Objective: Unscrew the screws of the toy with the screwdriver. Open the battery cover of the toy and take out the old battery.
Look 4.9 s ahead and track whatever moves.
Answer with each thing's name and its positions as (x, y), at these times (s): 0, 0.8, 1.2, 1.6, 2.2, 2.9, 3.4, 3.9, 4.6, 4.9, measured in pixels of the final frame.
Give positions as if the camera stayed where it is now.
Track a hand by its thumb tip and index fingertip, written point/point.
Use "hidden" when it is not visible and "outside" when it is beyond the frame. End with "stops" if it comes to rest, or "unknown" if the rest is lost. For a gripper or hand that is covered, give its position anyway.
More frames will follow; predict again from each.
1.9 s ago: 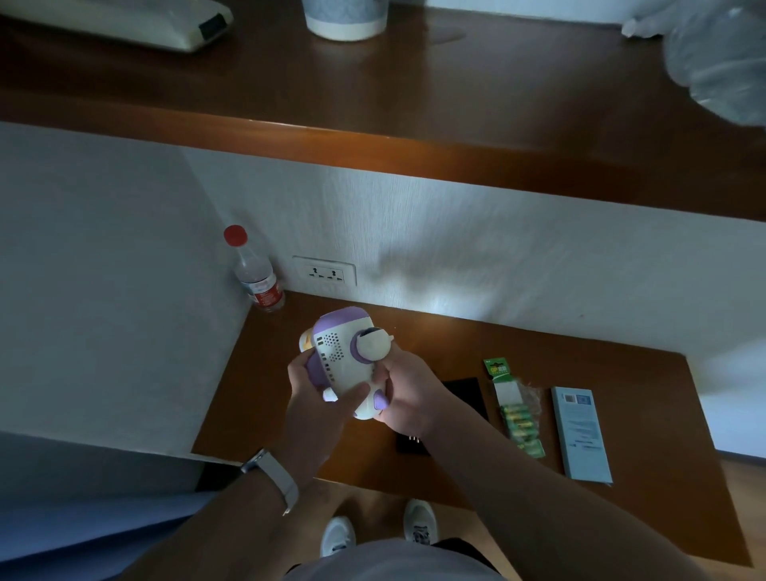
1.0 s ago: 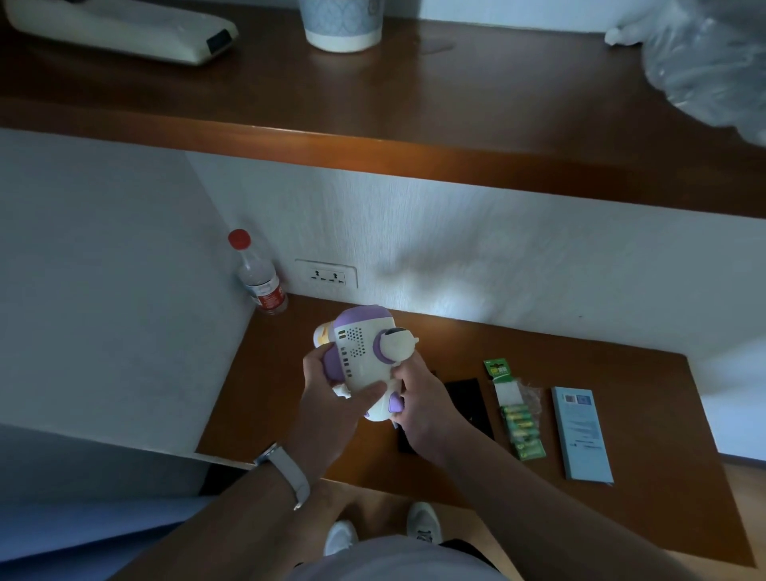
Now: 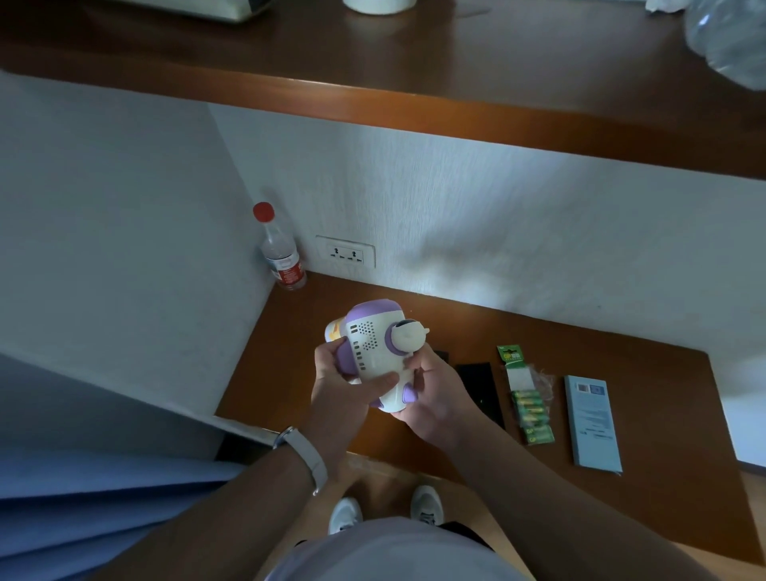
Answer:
white and purple toy: (377, 350) (367, 349) (369, 332) (370, 319) (367, 324) (325, 330) (291, 344) (292, 346) (362, 313) (381, 299)
white and purple battery cover: (408, 391) (396, 388) (402, 366) (403, 350) (399, 353) (390, 356) (381, 376) (380, 381) stops
bunch of green and gold batteries: hidden hidden hidden hidden hidden (353, 352) (319, 366) (316, 368) (378, 349) (393, 339)
left hand: (394, 378)/(352, 344) (381, 375)/(341, 341) (384, 357)/(342, 329) (387, 343)/(344, 316) (384, 346)/(342, 319) (339, 346)/(299, 324) (302, 361)/(270, 341) (300, 362)/(276, 344) (371, 340)/(339, 306) (383, 315)/(366, 296)
right hand: (395, 353)/(385, 345) (384, 347)/(370, 335) (390, 344)/(385, 322) (386, 357)/(398, 320) (380, 356)/(390, 326) (387, 357)/(391, 341) (385, 372)/(382, 374) (384, 378)/(387, 380) (383, 319)/(376, 326) (400, 312)/(386, 319)

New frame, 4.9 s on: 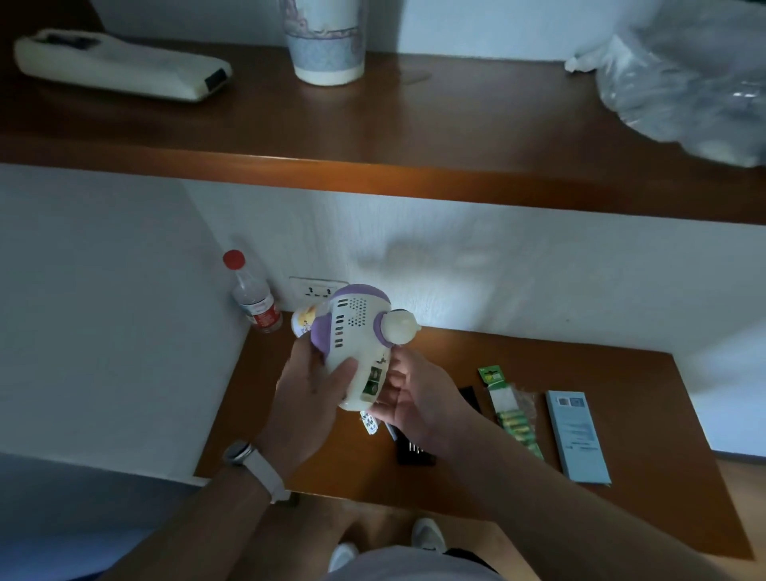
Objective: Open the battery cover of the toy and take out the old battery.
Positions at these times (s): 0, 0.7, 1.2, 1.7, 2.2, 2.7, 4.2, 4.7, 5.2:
white and purple toy: (358, 341) (360, 325) (355, 323) (347, 319) (371, 324) (348, 326) (326, 390) (321, 397) (311, 398)
bunch of green and gold batteries: (373, 381) (377, 383) (378, 384) (373, 385) (383, 386) (375, 391) (376, 423) (379, 434) (376, 457)
left hand: (361, 358)/(343, 339) (371, 366)/(339, 307) (367, 368)/(337, 313) (356, 366)/(324, 309) (371, 371)/(352, 314) (356, 373)/(327, 319) (325, 419)/(318, 394) (319, 432)/(296, 390) (307, 429)/(293, 394)
right hand: (378, 351)/(365, 358) (375, 344)/(352, 344) (371, 348)/(352, 340) (364, 357)/(353, 355) (369, 343)/(357, 336) (360, 363)/(353, 361) (365, 401)/(363, 405) (372, 410)/(365, 415) (363, 432)/(363, 435)

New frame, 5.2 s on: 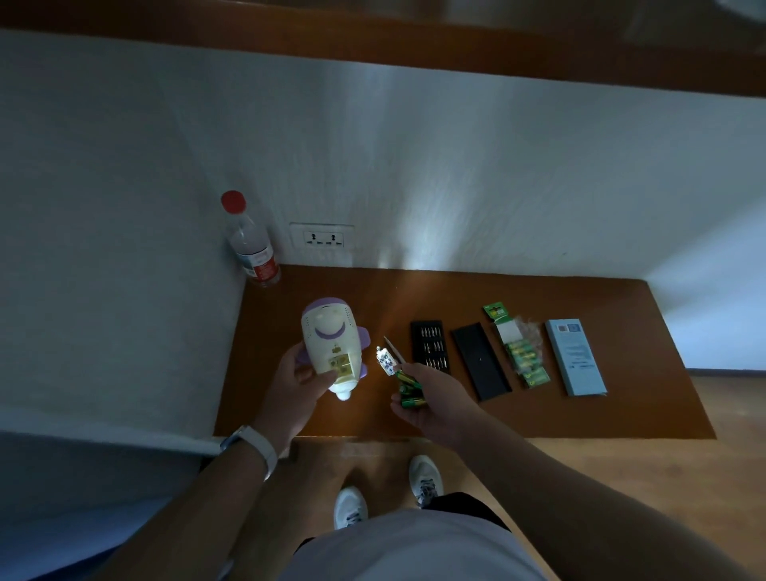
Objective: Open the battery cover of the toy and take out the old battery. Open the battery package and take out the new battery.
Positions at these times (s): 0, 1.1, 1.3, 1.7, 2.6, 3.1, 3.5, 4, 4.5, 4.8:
bunch of green and gold batteries: (410, 391) (590, 376) (637, 369) (694, 373) (686, 350) (623, 334) (568, 348) (546, 358) (566, 344) (577, 337)
light blue cardboard box: (576, 356) (576, 356) (576, 356) (576, 356) (598, 342) (584, 328) (538, 315) (498, 323) (519, 322) (532, 316)
left hand: (337, 373)/(315, 342) (518, 385)/(509, 351) (569, 377)/(557, 347) (596, 355)/(567, 337) (624, 332)/(595, 287) (606, 330)/(584, 266) (544, 340)/(524, 283) (513, 357)/(468, 297) (473, 316)/(493, 297) (492, 316)/(506, 297)
right hand: (396, 369)/(394, 373) (584, 355)/(573, 359) (630, 348)/(618, 352) (688, 352)/(674, 355) (676, 328)/(662, 333) (610, 309)/(597, 320) (554, 327)/(541, 333) (536, 312)/(507, 328) (558, 305)/(528, 315) (568, 300)/(538, 310)

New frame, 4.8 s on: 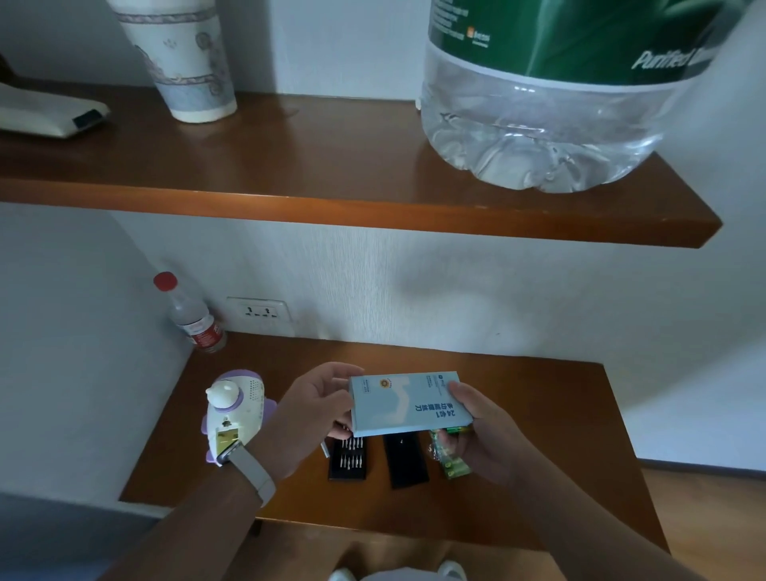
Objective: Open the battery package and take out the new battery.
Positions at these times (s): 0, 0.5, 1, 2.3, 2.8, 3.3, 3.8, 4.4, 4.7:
bunch of green and gold batteries: (455, 429) (461, 421) (462, 411) (451, 371) (433, 378) (437, 370) (440, 363) (426, 377) (442, 373)
light blue cardboard box: (408, 403) (415, 393) (420, 376) (393, 434) (389, 454) (397, 449) (399, 432) (400, 435) (406, 433)
left hand: (347, 402)/(366, 383) (340, 395)/(361, 376) (360, 365)/(357, 363) (392, 411)/(393, 382) (406, 405)/(409, 383) (404, 406)/(409, 387) (405, 395)/(406, 375) (407, 393)/(413, 376) (412, 391)/(417, 371)
right hand: (442, 388)/(426, 395) (449, 380)/(433, 388) (455, 372)/(440, 379) (435, 357)/(439, 363) (409, 386)/(400, 388) (415, 382)/(426, 377) (433, 351)/(423, 341) (412, 353)/(411, 364) (429, 340)/(416, 339)

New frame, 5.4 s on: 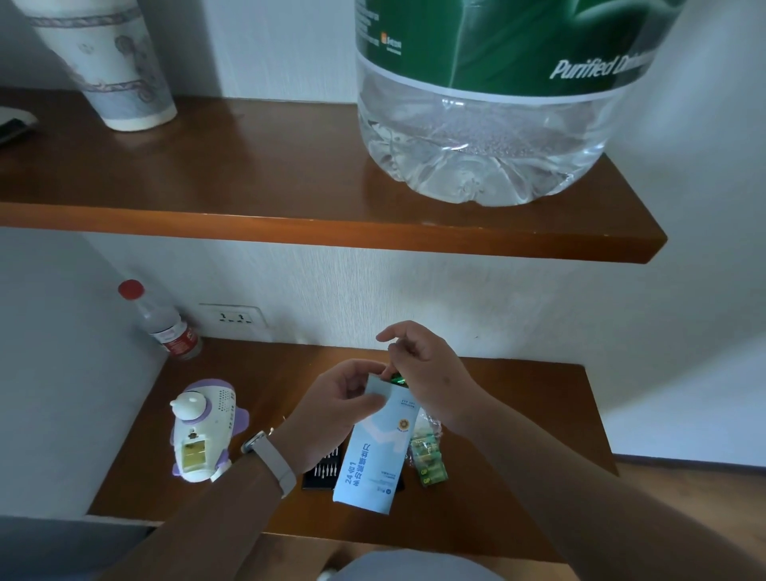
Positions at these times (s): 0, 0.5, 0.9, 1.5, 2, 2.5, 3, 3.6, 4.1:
light blue cardboard box: (376, 444) (384, 453) (386, 411) (433, 425) (447, 440) (464, 441) (488, 435) (506, 450) (500, 449)
left hand: (384, 398)/(389, 379) (394, 396)/(401, 376) (376, 367)/(371, 345) (386, 353)/(393, 353) (399, 370)/(408, 373) (434, 425)/(419, 399) (458, 439)/(453, 428) (480, 473)/(479, 453) (477, 475)/(476, 444)
right hand: (391, 343)/(375, 341) (383, 364)/(375, 366) (401, 367)/(404, 349) (420, 389)/(409, 387) (431, 397)/(420, 399) (453, 404)/(442, 405) (485, 442)/(487, 431) (504, 471)/(506, 454) (496, 470)/(498, 452)

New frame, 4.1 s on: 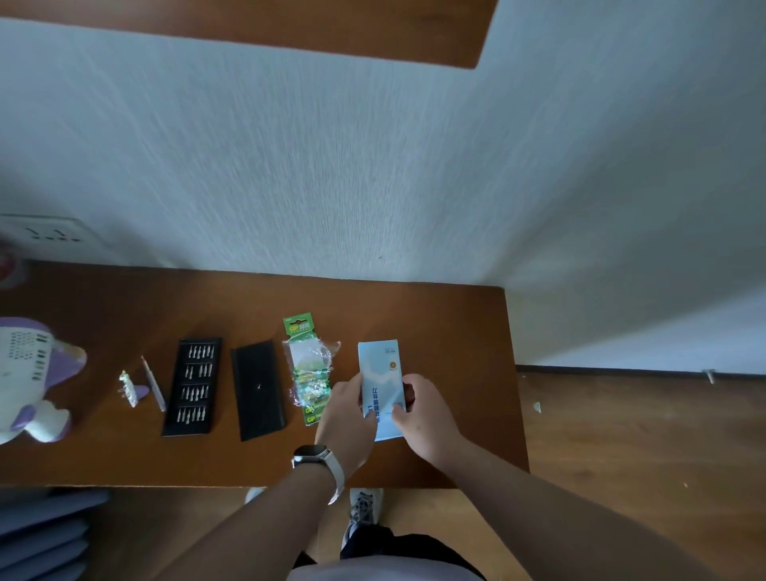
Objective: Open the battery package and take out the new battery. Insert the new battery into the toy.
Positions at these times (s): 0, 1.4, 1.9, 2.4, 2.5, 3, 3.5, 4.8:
pair of green and gold batteries: hidden hidden hidden (320, 367) (328, 358) (281, 340) (125, 370) outside
left hand: (369, 410)/(372, 377) (303, 444)/(312, 396) (303, 446)/(311, 397) (301, 445)/(312, 399) (297, 438)/(308, 400) (267, 365)/(267, 350) (121, 379)/(124, 374) outside
right hand: (392, 402)/(397, 383) (314, 375)/(315, 370) (321, 375)/(322, 376) (324, 369)/(325, 374) (329, 363)/(335, 367) (286, 353)/(287, 354) (122, 392)/(122, 392) outside

